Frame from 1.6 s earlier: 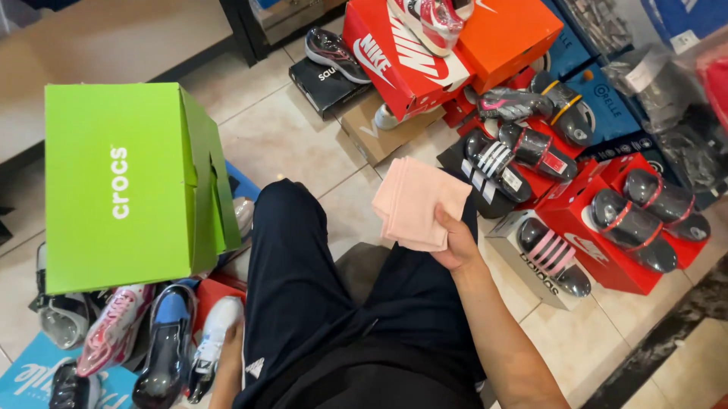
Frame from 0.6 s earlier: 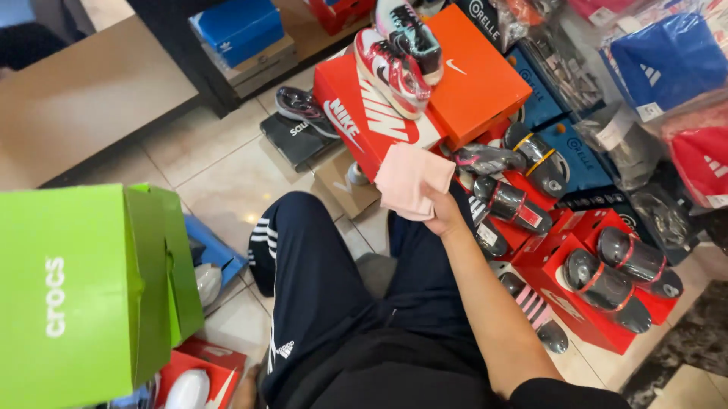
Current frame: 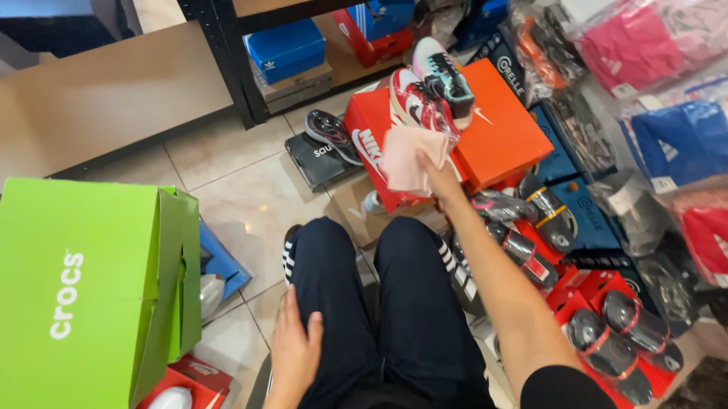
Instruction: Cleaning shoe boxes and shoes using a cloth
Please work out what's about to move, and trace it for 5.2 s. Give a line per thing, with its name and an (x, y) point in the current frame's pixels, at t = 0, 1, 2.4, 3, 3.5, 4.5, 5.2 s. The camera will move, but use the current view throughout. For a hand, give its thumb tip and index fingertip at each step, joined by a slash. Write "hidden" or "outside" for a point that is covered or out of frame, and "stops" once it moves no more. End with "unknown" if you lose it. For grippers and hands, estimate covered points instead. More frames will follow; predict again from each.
pink cloth: (412, 158) (416, 163) (450, 162) (445, 143) (480, 197) (386, 256) (350, 278)
red and white Nike sneaker: (421, 105) (405, 118) (416, 152) (419, 123) (422, 168) (342, 301) (336, 312)
left hand: (314, 317)/(289, 290) (314, 267)/(274, 242) (321, 266)/(286, 242) (322, 267)/(285, 242) (326, 266)/(291, 239) (268, 316)/(275, 299) (330, 354)/(299, 324)
right hand: (423, 156)/(424, 151) (422, 165)/(423, 151) (462, 168)/(464, 161) (419, 156)/(444, 139) (462, 209)/(459, 191) (380, 301)/(368, 263) (360, 318)/(343, 282)

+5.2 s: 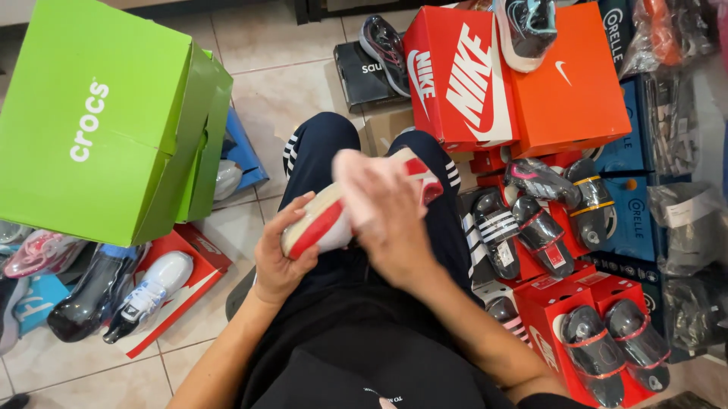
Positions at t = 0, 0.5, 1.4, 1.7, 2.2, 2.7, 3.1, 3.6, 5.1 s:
pink cloth: (364, 184) (435, 152) (337, 207) (334, 206) (358, 205) (386, 165) (326, 213) (374, 158) (478, 115)
red and white Nike sneaker: (341, 214) (361, 200) (322, 155) (324, 160) (327, 216) (343, 208) (388, 188) (341, 213) (93, 119)
left hand: (325, 249)/(302, 212) (328, 247)/(318, 199) (256, 200)/(278, 214) (252, 204)/(290, 220) (306, 268)/(288, 198) (333, 248)/(296, 192) (331, 249)/(305, 200) (357, 246)/(325, 180) (329, 85)/(320, 59)
right hand: (363, 225)/(357, 186) (426, 165)/(434, 152) (362, 241)/(354, 201) (353, 230)/(343, 196) (369, 243)/(361, 195) (375, 197)/(381, 162) (323, 249)/(314, 207) (377, 188)/(380, 157) (461, 128)/(473, 111)

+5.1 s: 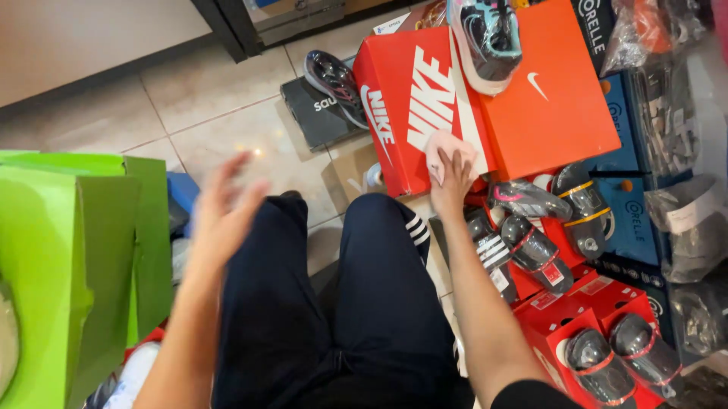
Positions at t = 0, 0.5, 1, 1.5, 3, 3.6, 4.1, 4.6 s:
pink cloth: (448, 153) (465, 242) (486, 234) (589, 330) (289, 375) (303, 363) (480, 234) (553, 243)
red shoe box with large white Nike logo: (421, 108) (421, 117) (452, 127) (363, 269) (361, 336) (363, 344) (362, 326) outside
left hand: (262, 187)/(247, 157) (405, 151)/(374, 146) (409, 127)/(412, 141) (288, 232)/(296, 199) (208, 271)/(229, 259) (200, 284)/(180, 254) (236, 390)/(251, 375) outside
right hand: (432, 170)/(442, 149) (478, 245)/(469, 248) (503, 239)/(494, 237) (555, 364)/(566, 337) outside/(287, 377) (331, 392)/(298, 360) (473, 272)/(481, 249) (556, 267)/(559, 248)

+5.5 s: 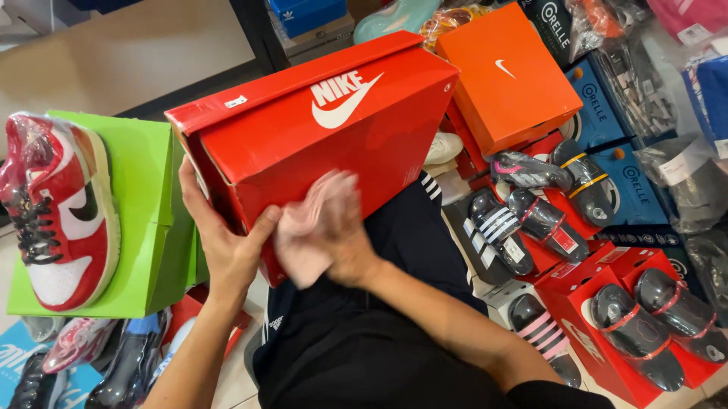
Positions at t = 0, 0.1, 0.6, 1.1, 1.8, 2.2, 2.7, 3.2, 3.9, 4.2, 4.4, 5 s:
pink cloth: (313, 227) (393, 166) (488, 204) (546, 214) (404, 166) (314, 242) (349, 206) (459, 163) (420, 163) (320, 237) (481, 160) (508, 89)
red shoe box with large white Nike logo: (318, 148) (312, 146) (351, 152) (361, 219) (364, 214) (378, 210) (374, 213) (344, 237) (345, 230) (356, 226) (352, 228) (340, 75)
left hand: (275, 206)/(188, 158) (273, 205)/(186, 159) (301, 236)/(208, 165) (283, 273)/(262, 240) (299, 256)/(242, 230) (295, 264)/(264, 238) (304, 267)/(272, 241) (292, 283)/(258, 252) (273, 293)/(268, 267) (274, 279)/(264, 266) (278, 285)/(271, 263) (300, 182)/(326, 172)
right hand: (321, 237)/(318, 218) (372, 195)/(399, 169) (473, 223)/(481, 208) (516, 248)/(541, 185) (401, 203)/(385, 165) (334, 284)/(301, 234) (355, 247)/(338, 205) (457, 190)/(466, 165) (410, 202)/(407, 163) (360, 260)/(314, 232) (466, 186)/(474, 165) (537, 99)/(524, 72)

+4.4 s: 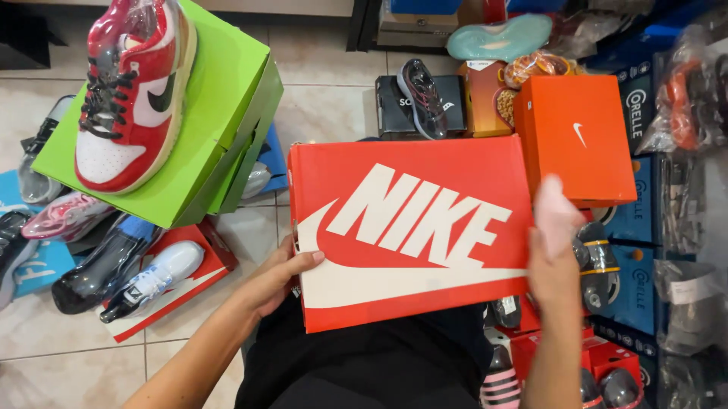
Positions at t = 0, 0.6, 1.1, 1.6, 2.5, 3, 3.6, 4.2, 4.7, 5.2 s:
pink cloth: (556, 218) (623, 165) (501, 176) (447, 120) (346, 98) (328, 111) (412, 86) (476, 85) (480, 80) (442, 137)
red shoe box with large white Nike logo: (412, 231) (483, 83) (343, 95) (323, 110) (308, 108) (289, 121) (280, 113) stops
black, teal and pink sneaker: (499, 38) (499, 38) (499, 38) (499, 38) (499, 38) (499, 38) (499, 38) (454, 35) (492, 16) (479, 88)
left hand: (322, 256)/(311, 227) (387, 167)/(405, 165) (339, 121)/(350, 142) (329, 158)/(336, 172) (263, 199)/(264, 196) (237, 220)/(240, 213) (339, 133)/(338, 129) (442, 15)/(443, 31) outside/(473, 12) (429, 123)/(396, 103)
right hand: (531, 236)/(545, 219) (656, 190)/(643, 155) (530, 180)/(517, 172) (447, 116)/(447, 122) (335, 107)/(350, 106) (318, 120)/(333, 105) (428, 94)/(420, 80) (456, 97)/(475, 75) (462, 88)/(474, 70) (455, 141)/(451, 119)

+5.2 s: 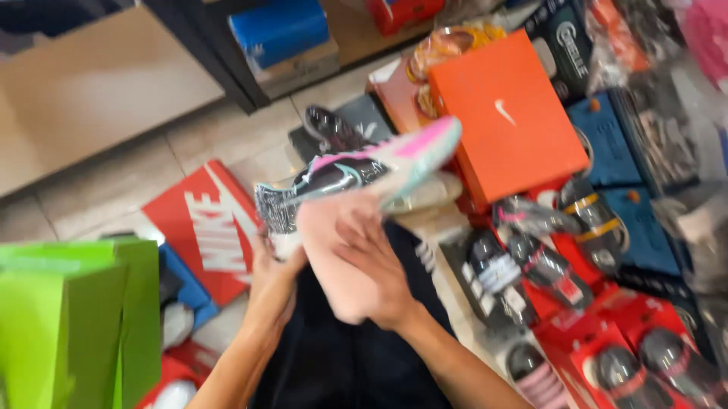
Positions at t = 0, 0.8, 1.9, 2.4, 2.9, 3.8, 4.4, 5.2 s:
pink cloth: (341, 252) (412, 309) (369, 299) (300, 402) (467, 297) outside outside outside
black, teal and pink sneaker: (358, 176) (342, 379) (307, 372) (358, 364) (338, 338) (362, 380) (360, 387) (353, 367)
left hand: (319, 243)/(281, 222) outside/(307, 394) outside/(242, 331) outside/(273, 367) (254, 357)/(285, 355) outside/(265, 380) outside/(266, 395) outside/(284, 377)
right hand: (356, 253)/(346, 219) (407, 353)/(404, 295) (366, 332)/(365, 300) outside/(291, 398) (462, 320)/(469, 296) outside outside/(290, 397) outside

